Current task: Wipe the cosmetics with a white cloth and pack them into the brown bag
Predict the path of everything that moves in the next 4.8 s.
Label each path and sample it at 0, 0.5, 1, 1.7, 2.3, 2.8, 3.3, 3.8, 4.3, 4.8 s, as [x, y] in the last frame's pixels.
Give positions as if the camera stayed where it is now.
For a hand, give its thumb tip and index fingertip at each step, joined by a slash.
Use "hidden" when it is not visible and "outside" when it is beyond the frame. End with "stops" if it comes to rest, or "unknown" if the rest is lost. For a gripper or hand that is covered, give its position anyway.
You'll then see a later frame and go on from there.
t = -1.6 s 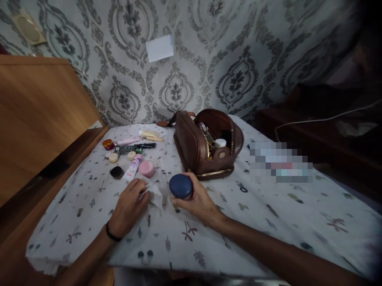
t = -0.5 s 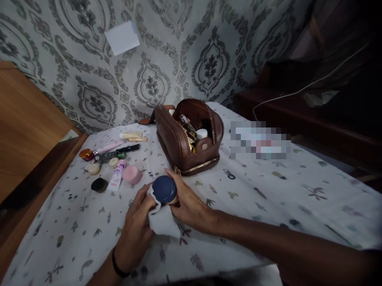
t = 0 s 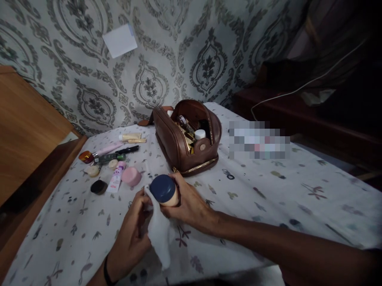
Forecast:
white cloth: [159, 229] [158, 221] [150, 210] [159, 204] [157, 210] [151, 193] [140, 195] [142, 189] [174, 212] [155, 203]
peach jar with blue lid: [165, 191] [165, 195] [162, 200] [166, 195] [160, 194] [153, 199] [156, 201] [161, 197] [165, 202] [169, 207]
left hand: [158, 221]/[156, 209] [153, 209]/[148, 209] [150, 193]/[142, 190] [158, 218]/[169, 217] [164, 210]/[149, 182] [146, 194]/[151, 180] [152, 192]/[147, 180] [153, 194]/[157, 184] [183, 214]/[178, 186] [171, 205]/[165, 204]
right hand: [162, 207]/[165, 181] [164, 205]/[157, 182] [161, 213]/[155, 181] [163, 193]/[161, 192] [166, 197]/[156, 178] [164, 204]/[155, 178] [158, 219]/[158, 176] [157, 214]/[159, 187] [168, 214]/[163, 199] [162, 218]/[166, 203]

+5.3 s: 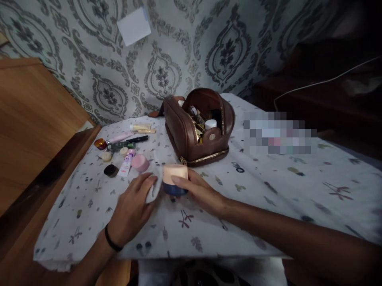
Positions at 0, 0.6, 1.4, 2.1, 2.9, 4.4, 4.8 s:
peach jar with blue lid: [175, 180] [178, 175] [199, 106] [189, 106] stops
left hand: [154, 195]/[158, 179] [180, 186]/[178, 163] [195, 110]/[197, 102] [183, 113]/[186, 102] [181, 112]/[183, 104] [185, 105]/[183, 103] unknown
right hand: [169, 175]/[165, 172] [184, 162]/[160, 172] [186, 181]/[169, 189] [187, 185]/[169, 190] [183, 188]/[170, 192] [187, 196]/[170, 196] [192, 200]/[173, 198]

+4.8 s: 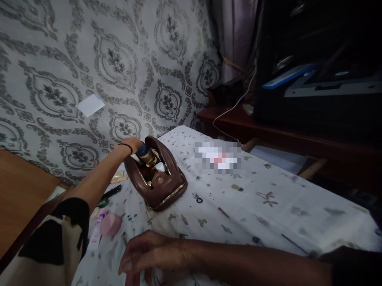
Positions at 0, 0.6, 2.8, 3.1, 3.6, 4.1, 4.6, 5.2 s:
white cloth: [117, 267] [117, 267] [117, 267] [128, 267] [86, 251] [111, 218] [102, 226] [107, 218]
pink jar: [110, 225] [110, 225] [110, 225] [110, 225] [110, 225] [122, 221] [118, 224] [108, 228]
right hand: [117, 279]/[124, 272] outside/[125, 282] [122, 244]/[127, 249] [117, 247]/[127, 251] [116, 231]/[113, 219] [120, 233]/[118, 207] [118, 236]/[114, 216] [96, 240]/[106, 219]

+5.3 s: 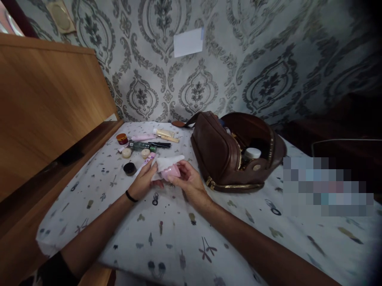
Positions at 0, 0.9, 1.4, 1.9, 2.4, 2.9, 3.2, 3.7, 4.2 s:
white cloth: [167, 163] [157, 160] [163, 159] [170, 171] [165, 172] [157, 166] [162, 166] [168, 172] [166, 185]
pink jar: [171, 172] [163, 178] [163, 175] [175, 177] [171, 179] [160, 177] [169, 174] [179, 175] [183, 167]
left hand: [161, 163]/[165, 158] [153, 157]/[167, 162] [153, 156]/[170, 162] [171, 183]/[178, 163] [166, 174]/[171, 156] [156, 160]/[165, 162] [161, 168]/[166, 155] [172, 184]/[167, 158] [169, 196]/[168, 173]
right hand: [167, 177]/[173, 163] [162, 187]/[163, 169] [160, 186]/[167, 167] [175, 168]/[173, 168] [164, 183]/[168, 168] [159, 188]/[165, 169] [169, 174]/[170, 174] [179, 162]/[170, 179] [188, 167]/[183, 167]

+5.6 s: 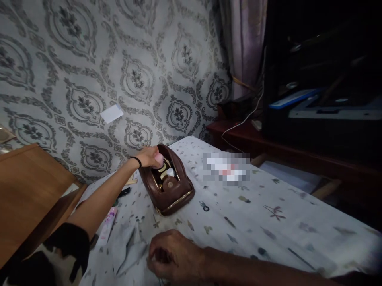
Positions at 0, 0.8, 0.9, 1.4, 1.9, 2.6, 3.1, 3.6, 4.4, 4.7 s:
white cloth: [130, 250] [130, 250] [130, 250] [130, 250] [108, 248] [60, 221] [68, 219] [75, 217] [110, 235] [127, 235]
red jar with gold lid: [82, 208] [82, 208] [82, 208] [82, 208] [82, 208] [82, 208] [83, 207] [73, 204] [135, 226] [135, 226]
left hand: [158, 166]/[158, 156] [158, 163]/[159, 156] [155, 156]/[155, 151] [134, 256]/[135, 232] [111, 242]/[116, 238] [68, 213]/[64, 222] [86, 206]/[83, 202] [77, 199]/[72, 203] [115, 219]/[117, 218] [124, 231]/[131, 221]
right hand: [150, 272]/[148, 266] [150, 276]/[151, 273] [150, 274]/[151, 273] [148, 257]/[153, 266] [124, 246]/[125, 251] [127, 252]/[124, 261] [127, 255]/[124, 262] [128, 254]/[124, 257] [126, 242]/[129, 221] [129, 245]/[128, 232]

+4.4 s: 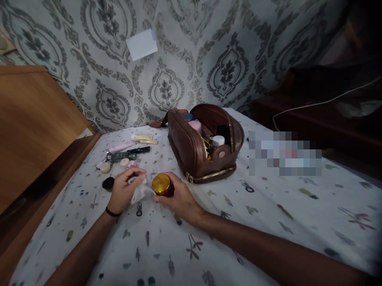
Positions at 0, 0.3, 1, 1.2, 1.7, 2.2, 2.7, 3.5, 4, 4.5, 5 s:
white cloth: [142, 189] [172, 198] [155, 191] [158, 185] [155, 186] [146, 180] [154, 190] [149, 192] [143, 185] [145, 194] [142, 193]
red jar with gold lid: [162, 185] [162, 185] [161, 186] [160, 183] [158, 192] [155, 192] [152, 186] [151, 187] [152, 198] [153, 201] [151, 205]
left hand: [144, 175]/[144, 173] [160, 190]/[168, 182] [150, 177]/[160, 172] [160, 188]/[155, 168] [151, 182]/[154, 183] [144, 174]/[149, 179] [152, 185]/[153, 174] [145, 183]/[154, 171] [141, 174]/[148, 180] [142, 176]/[153, 178] [143, 176]/[153, 179]
right hand: [154, 198]/[157, 179] [156, 201]/[156, 190] [151, 204]/[153, 181] [154, 201]/[151, 181] [151, 205]/[149, 187] [150, 204]/[155, 185] [154, 196]/[158, 181] [157, 191]/[154, 184] [154, 193]/[153, 185] [154, 195]/[158, 190] [156, 195]/[153, 185]

